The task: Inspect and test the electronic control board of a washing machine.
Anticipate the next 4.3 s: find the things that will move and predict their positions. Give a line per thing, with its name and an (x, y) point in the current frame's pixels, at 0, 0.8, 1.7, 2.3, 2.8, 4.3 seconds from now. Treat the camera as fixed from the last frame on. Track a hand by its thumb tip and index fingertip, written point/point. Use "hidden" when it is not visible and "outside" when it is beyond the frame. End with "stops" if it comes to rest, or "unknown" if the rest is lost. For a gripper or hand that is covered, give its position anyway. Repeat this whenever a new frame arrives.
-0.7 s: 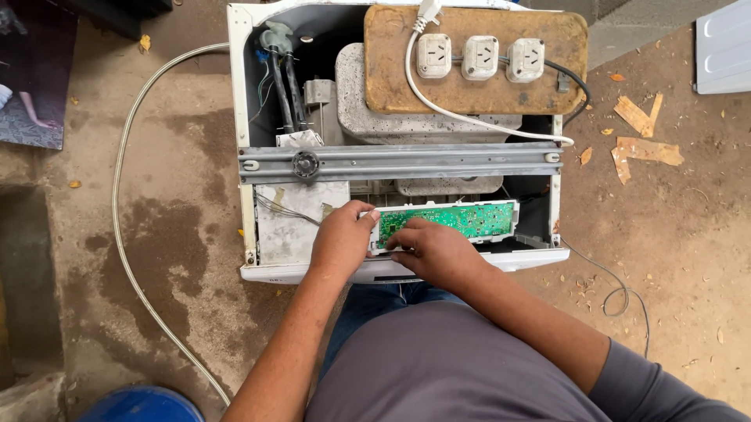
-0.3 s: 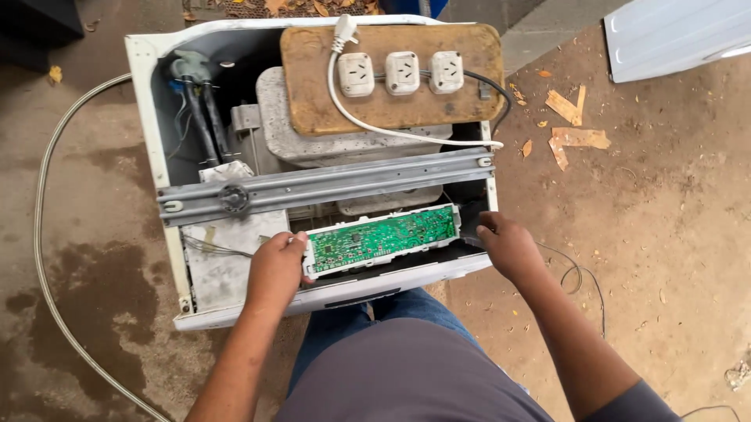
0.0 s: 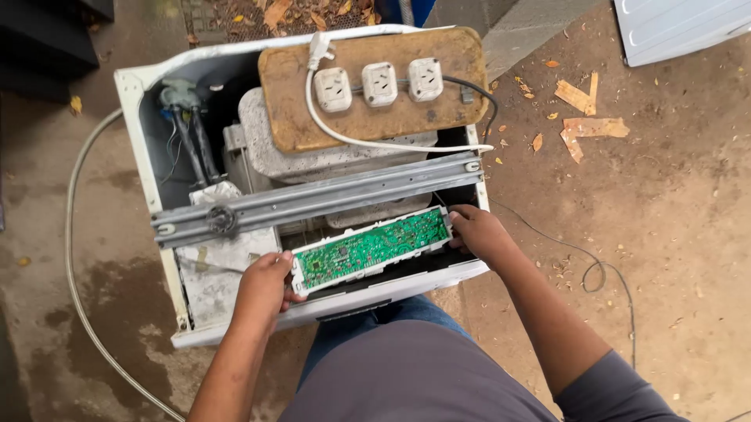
green control board in white plastic frame: (371, 251) (374, 263) (366, 259) (393, 258) (388, 261) (369, 249)
left hand: (286, 254)/(288, 258) (288, 282)/(290, 271) (394, 226)/(386, 238) (411, 219)/(412, 235) (404, 231)/(401, 237) (420, 240)/(400, 231)
right hand: (450, 218)/(449, 212) (449, 225)/(443, 212) (425, 223)/(432, 218) (418, 210)/(437, 203) (423, 212)/(430, 208) (432, 199)/(439, 197)

